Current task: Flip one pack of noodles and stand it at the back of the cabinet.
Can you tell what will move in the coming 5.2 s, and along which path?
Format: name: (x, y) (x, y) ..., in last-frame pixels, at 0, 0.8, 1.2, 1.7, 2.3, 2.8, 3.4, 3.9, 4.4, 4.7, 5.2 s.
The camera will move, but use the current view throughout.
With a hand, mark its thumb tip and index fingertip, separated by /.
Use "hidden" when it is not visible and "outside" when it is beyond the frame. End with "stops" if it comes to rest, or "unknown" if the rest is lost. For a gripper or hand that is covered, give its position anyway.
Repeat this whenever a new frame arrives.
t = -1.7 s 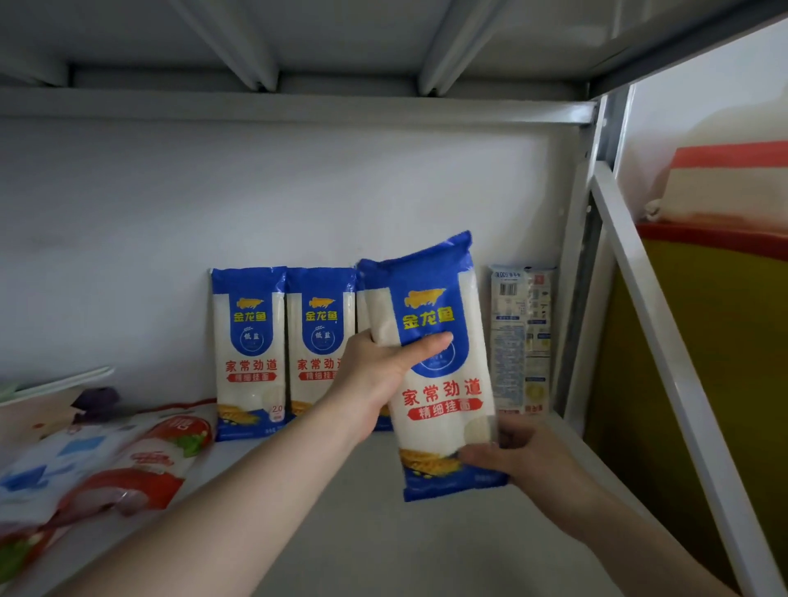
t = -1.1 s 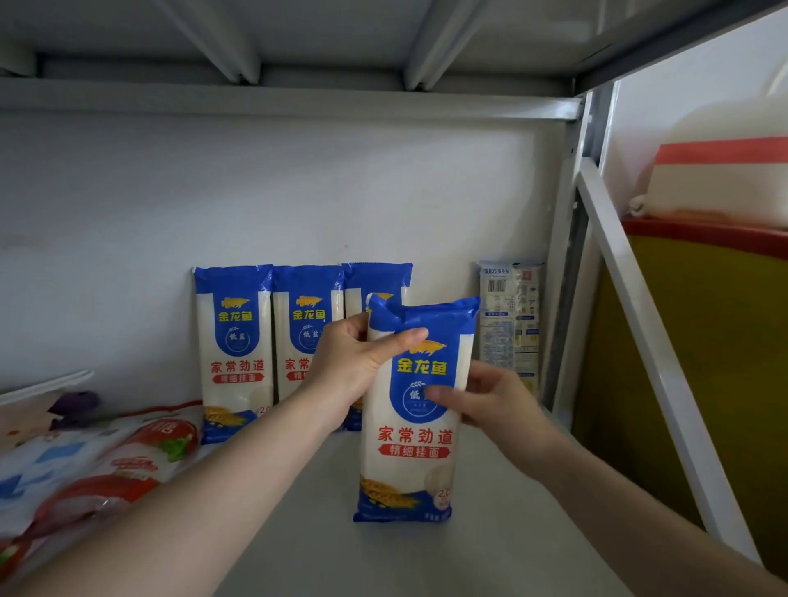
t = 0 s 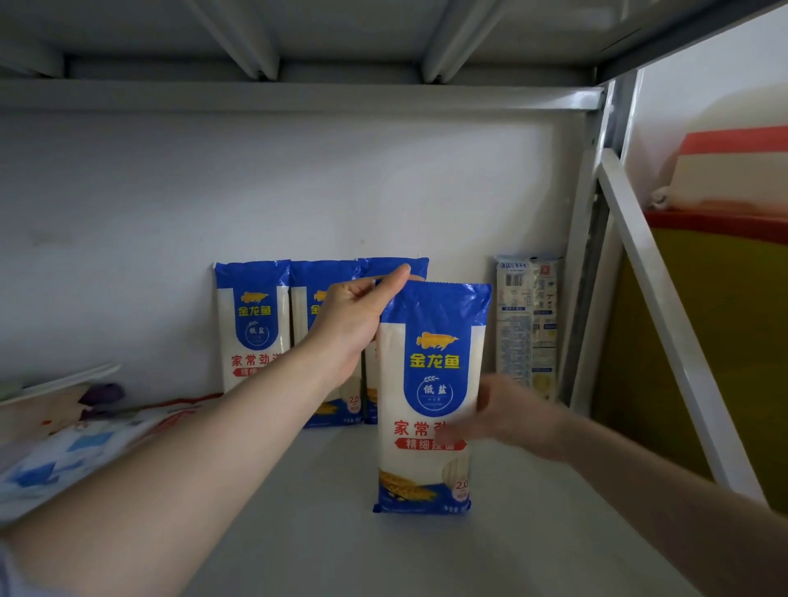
blue and white noodle pack: (428, 398) (441, 365) (439, 353) (440, 348) (432, 340) (441, 356) (460, 346) (475, 337) (468, 337) stops
left hand: (407, 267)/(424, 278) (406, 476)/(413, 436) (425, 314)/(423, 296) (420, 218)/(425, 225) (410, 211)/(418, 223) (438, 419)/(434, 386) (448, 420)/(440, 381) (460, 416)/(455, 388) (458, 403)/(450, 384) (456, 399)/(445, 382) (454, 397)/(445, 386)
right hand: (433, 437)/(423, 402) (441, 467)/(435, 425) (454, 358)/(445, 339) (463, 257)/(454, 249) (465, 217)/(459, 237) (468, 238)/(457, 253) (466, 433)/(458, 411) (485, 406)/(481, 388) (479, 397)/(475, 380) stops

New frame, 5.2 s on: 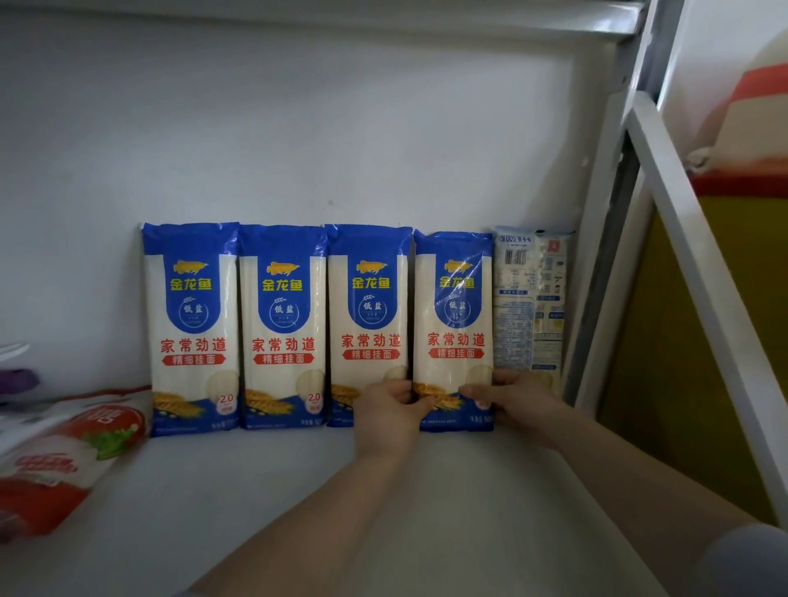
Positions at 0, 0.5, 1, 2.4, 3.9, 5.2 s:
left hand: (436, 398)/(427, 384) (416, 417)/(413, 402) (414, 409)/(412, 398) (405, 409)/(410, 400) stops
right hand: (462, 394)/(466, 378) (469, 418)/(470, 386) (469, 417)/(473, 390) (433, 228)/(433, 223) (475, 392)/(474, 376) (460, 226)/(448, 224)

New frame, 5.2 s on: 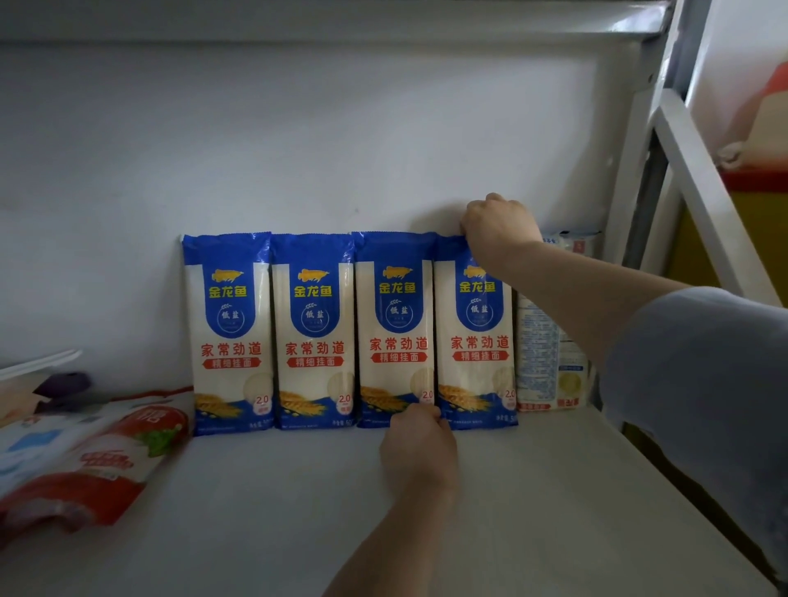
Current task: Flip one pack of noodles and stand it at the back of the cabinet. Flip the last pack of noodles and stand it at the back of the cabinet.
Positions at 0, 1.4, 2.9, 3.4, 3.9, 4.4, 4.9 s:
blue and white noodle pack: (555, 324) (555, 324) (555, 324) (555, 324) (553, 322) (596, 342) (590, 359)
left hand: (437, 409)/(440, 406) (447, 325)/(453, 280) (540, 337)/(529, 328) (537, 450)/(519, 416) (571, 338)/(552, 335) (627, 367)/(604, 352) (534, 424)/(488, 415)
right hand: (484, 229)/(472, 227) (499, 437)/(501, 394) (548, 406)/(545, 377) (603, 435)/(603, 421) (550, 376)/(552, 359) (582, 367)/(587, 351) (545, 405)/(545, 365)

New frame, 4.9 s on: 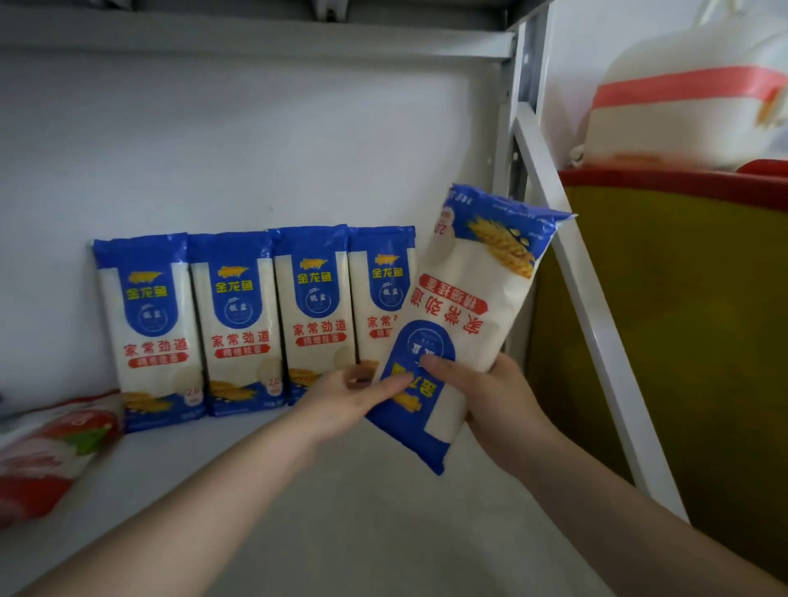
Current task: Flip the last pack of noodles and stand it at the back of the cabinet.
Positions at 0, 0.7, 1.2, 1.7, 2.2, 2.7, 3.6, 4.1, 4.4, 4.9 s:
blue and white noodle pack: (458, 322) (291, 373) (310, 394) (345, 393) (343, 383) (357, 384) (426, 322) (463, 295) (454, 300) (455, 302)
left hand: (415, 376)/(391, 377) (237, 325)/(228, 322) (334, 322)/(334, 293) (309, 287)/(315, 276) (323, 306)/(326, 302) (346, 451)/(345, 403) (406, 424)/(403, 390) (452, 361)/(449, 350) (445, 358)/(443, 352) (440, 369)/(436, 357)
right hand: (420, 360)/(424, 330) (350, 425)/(342, 443) (300, 438)/(305, 396) (352, 285)/(353, 268) (362, 246)/(352, 258) (371, 485)/(357, 442) (437, 416)/(433, 393) (474, 367)/(478, 346) stops

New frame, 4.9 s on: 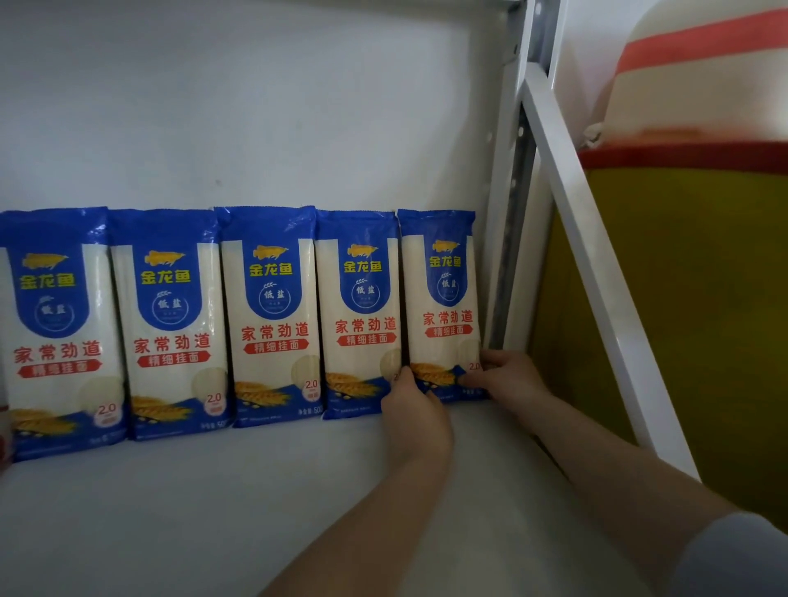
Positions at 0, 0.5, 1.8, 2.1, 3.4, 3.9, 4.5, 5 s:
left hand: (422, 386)/(417, 372) (416, 392)/(412, 387) stops
right hand: (457, 384)/(468, 357) (471, 369)/(471, 350) (455, 391)/(456, 361) (470, 335)/(482, 310) (374, 207)/(371, 204) (456, 311)/(469, 298) (428, 402)/(451, 361) (421, 403)/(451, 362)

